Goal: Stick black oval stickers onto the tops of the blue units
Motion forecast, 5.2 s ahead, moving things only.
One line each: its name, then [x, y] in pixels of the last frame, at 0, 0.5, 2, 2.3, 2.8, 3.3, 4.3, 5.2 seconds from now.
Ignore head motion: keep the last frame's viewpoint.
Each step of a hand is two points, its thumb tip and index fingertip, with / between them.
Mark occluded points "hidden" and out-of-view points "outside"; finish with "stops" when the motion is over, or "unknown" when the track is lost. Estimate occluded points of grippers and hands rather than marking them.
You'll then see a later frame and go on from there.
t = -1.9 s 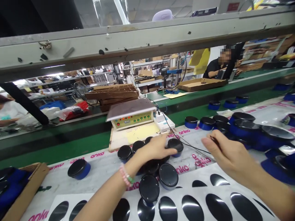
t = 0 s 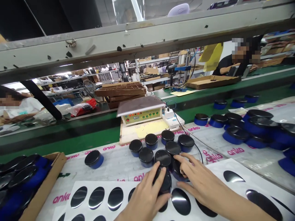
black cable with plug: [200, 153] [186, 133] [216, 129] [203, 152] [187, 134] [194, 156] [183, 131] [143, 138]
blue unit with black top: [136, 147] [136, 147] [136, 147] [136, 147] [136, 147] [136, 147] [130, 149] [136, 148]
blue unit with black top: [151, 141] [151, 141] [151, 141] [151, 141] [151, 141] [151, 141] [149, 141] [127, 146]
blue unit with black top: [173, 149] [174, 150] [167, 167] [167, 167] [167, 165] [163, 165] [167, 166] [167, 166]
blue unit with black top: [164, 182] [157, 187] [157, 187] [157, 187] [152, 171] [150, 174] stops
blue unit with black top: [180, 169] [195, 171] [195, 171] [188, 166] [168, 148] stops
blue unit with black top: [163, 159] [164, 162] [94, 175] [91, 177] stops
left hand: [164, 197]/[165, 170] [172, 169]/[166, 149] [97, 177]/[90, 166] [136, 186]/[136, 167] [165, 174]/[168, 160] [146, 161]/[149, 147] [133, 154]/[133, 141] [143, 154]/[134, 133]
right hand: [182, 178]/[183, 177] [177, 156]/[170, 149] [198, 139]/[202, 135] [190, 174]/[195, 172] [175, 153]/[178, 154] [168, 177]/[163, 174] [149, 146]/[149, 141] [137, 145]/[138, 142]

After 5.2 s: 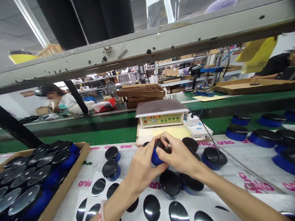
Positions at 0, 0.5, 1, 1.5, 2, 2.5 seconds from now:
black cable with plug: [166, 144] [206, 134] [216, 143] [213, 141] [212, 139] [228, 114]
blue unit with black top: [159, 153] [128, 153] [123, 158] [118, 152] stops
blue unit with black top: [147, 145] [147, 145] [147, 145] [147, 145] [147, 145] [156, 150]
blue unit with black top: [163, 161] [163, 161] [169, 147] [168, 146] [169, 145] [173, 147]
blue unit with black top: [111, 170] [111, 170] [111, 170] [111, 170] [106, 167] [106, 168]
left hand: [164, 161]/[157, 137] [132, 159]/[130, 148] [128, 167]/[123, 151] [124, 154]/[112, 147] [105, 170]/[107, 159] [160, 154]/[155, 142]
right hand: [159, 150]/[161, 147] [167, 138]/[169, 136] [168, 150]/[167, 147] [166, 147]/[167, 144] [165, 146]/[168, 143] [215, 122]/[225, 123]

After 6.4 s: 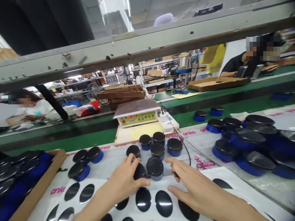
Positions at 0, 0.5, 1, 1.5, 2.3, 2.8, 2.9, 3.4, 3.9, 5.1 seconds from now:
black cable with plug: [176, 176] [178, 160] [137, 160] [145, 135] [187, 171] [179, 137] [175, 149] [147, 138] [187, 112] [163, 133]
blue unit with black top: [175, 147] [175, 147] [175, 147] [174, 147] [172, 147] [175, 151] [175, 153] [147, 146] [103, 155] [104, 155]
blue unit with black top: [155, 168] [152, 169] [142, 173] [127, 179] [144, 160] hidden hidden hidden [148, 165] [148, 165]
blue unit with black top: [139, 172] [142, 175] [137, 167] [99, 165] [92, 169] stops
blue unit with black top: [158, 151] [158, 151] [158, 151] [158, 151] [158, 151] [164, 162] [163, 162] [163, 158] stops
left hand: [148, 180]/[144, 161] [146, 192]/[145, 160] [140, 179]/[130, 145] [103, 167]/[98, 152] [159, 169]/[150, 145] [168, 175]/[161, 155] [172, 176]/[163, 148] [151, 154]/[145, 128] [110, 154]/[105, 144] [137, 140]/[137, 136]
right hand: [172, 186]/[170, 178] [154, 180]/[154, 176] [131, 164]/[132, 166] [134, 141]/[139, 141] [169, 149]/[169, 147] [174, 156]/[176, 155] [173, 153]/[176, 152] [141, 142]/[147, 142] [174, 113]/[182, 115] [157, 136]/[163, 137]

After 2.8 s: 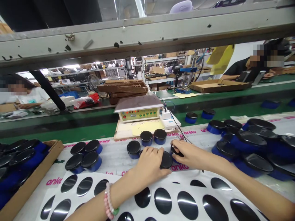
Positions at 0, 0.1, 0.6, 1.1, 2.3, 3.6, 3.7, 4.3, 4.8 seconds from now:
black cable with plug: [183, 136] [179, 147] [154, 134] [196, 111] [167, 130] [199, 139] [205, 135] [182, 158] [189, 165]
blue unit with black top: [177, 149] [178, 152] [152, 142] [103, 149] stops
blue unit with black top: [191, 117] [191, 117] [191, 117] [191, 117] [191, 117] [190, 113] [189, 112] [168, 152] [166, 155]
left hand: [171, 173]/[164, 152] [175, 174]/[166, 146] [155, 151]/[151, 125] [110, 148]/[106, 138] [140, 136]/[140, 132] [197, 116]/[191, 108] [198, 116]/[191, 108] [161, 135]/[167, 132] [181, 169]/[164, 135]
right hand: [176, 154]/[179, 153] [176, 151]/[180, 151] [147, 138]/[154, 139] [182, 111]/[190, 114] [161, 133]/[166, 135] [201, 140]/[198, 151] [207, 136]/[201, 147] [187, 163]/[196, 178] [193, 168]/[198, 188]

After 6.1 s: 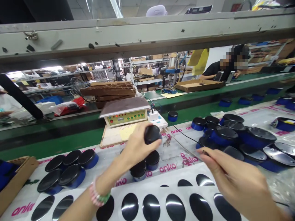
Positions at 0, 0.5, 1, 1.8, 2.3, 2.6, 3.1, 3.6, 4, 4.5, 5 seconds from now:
black cable with plug: [205, 153] [210, 159] [215, 165] [173, 174] [180, 177] [177, 182] [180, 177] [176, 157] [173, 145] [146, 161] [139, 152]
blue unit with black top: [126, 156] [126, 156] [126, 156] [126, 156] [126, 156] [126, 156] [126, 156] [126, 156] [127, 157] [120, 157] [127, 166]
blue unit with black top: [152, 160] [152, 160] [152, 160] [152, 160] [152, 160] [152, 160] [152, 160] [152, 160] [152, 160] [150, 163] [146, 164]
blue unit with black top: [153, 135] [163, 149] stops
blue unit with black top: [173, 116] [176, 115] [192, 145] [150, 170] [159, 168] [160, 176] [160, 172] [173, 174] [165, 172] stops
left hand: [159, 142]/[155, 127] [187, 115]/[184, 111] [205, 149]/[193, 128] [158, 175]/[154, 151] [164, 186]/[172, 174] [159, 185]/[173, 192] [160, 187]/[173, 180] [179, 194]/[171, 155] [128, 165]/[130, 144] [124, 165]/[118, 148] [136, 183]/[125, 148]

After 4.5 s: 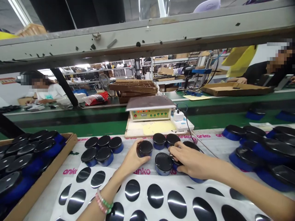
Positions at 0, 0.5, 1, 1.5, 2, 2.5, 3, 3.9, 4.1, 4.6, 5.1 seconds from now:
black cable with plug: [174, 157] [176, 146] [157, 154] [200, 150] [191, 130] [194, 135] [171, 139] [156, 128] [154, 120] [175, 139] [163, 125]
blue unit with black top: [145, 149] [162, 156] [149, 162] [116, 161] stops
blue unit with black top: [173, 141] [173, 141] [173, 141] [173, 141] [172, 141] [172, 141] [171, 142] [154, 136] [147, 133] [160, 132] [155, 138]
blue unit with black top: [159, 141] [159, 141] [159, 141] [159, 141] [159, 140] [148, 145] [155, 142] [155, 142] [155, 142] [155, 142] hidden
blue unit with black top: [177, 161] [173, 161] [169, 161] [165, 161] [177, 162] stops
left hand: [149, 157]/[144, 141] [170, 174]/[160, 140] [148, 171]/[147, 143] [140, 161]/[139, 144] [164, 178]/[157, 148] [150, 152]/[143, 138] [149, 153]/[149, 146] [148, 151]/[142, 138] [146, 149]/[139, 137] [144, 148]/[139, 137] [138, 143]/[144, 140]
right hand: [182, 164]/[178, 160] [168, 158]/[163, 145] [149, 160]/[152, 154] [163, 167]/[166, 161] [158, 142]/[161, 137] [152, 148]/[150, 143] [171, 146]/[171, 141] [156, 134]/[153, 129] [146, 131]/[147, 128] [162, 121]/[153, 127] [157, 131]/[151, 131]

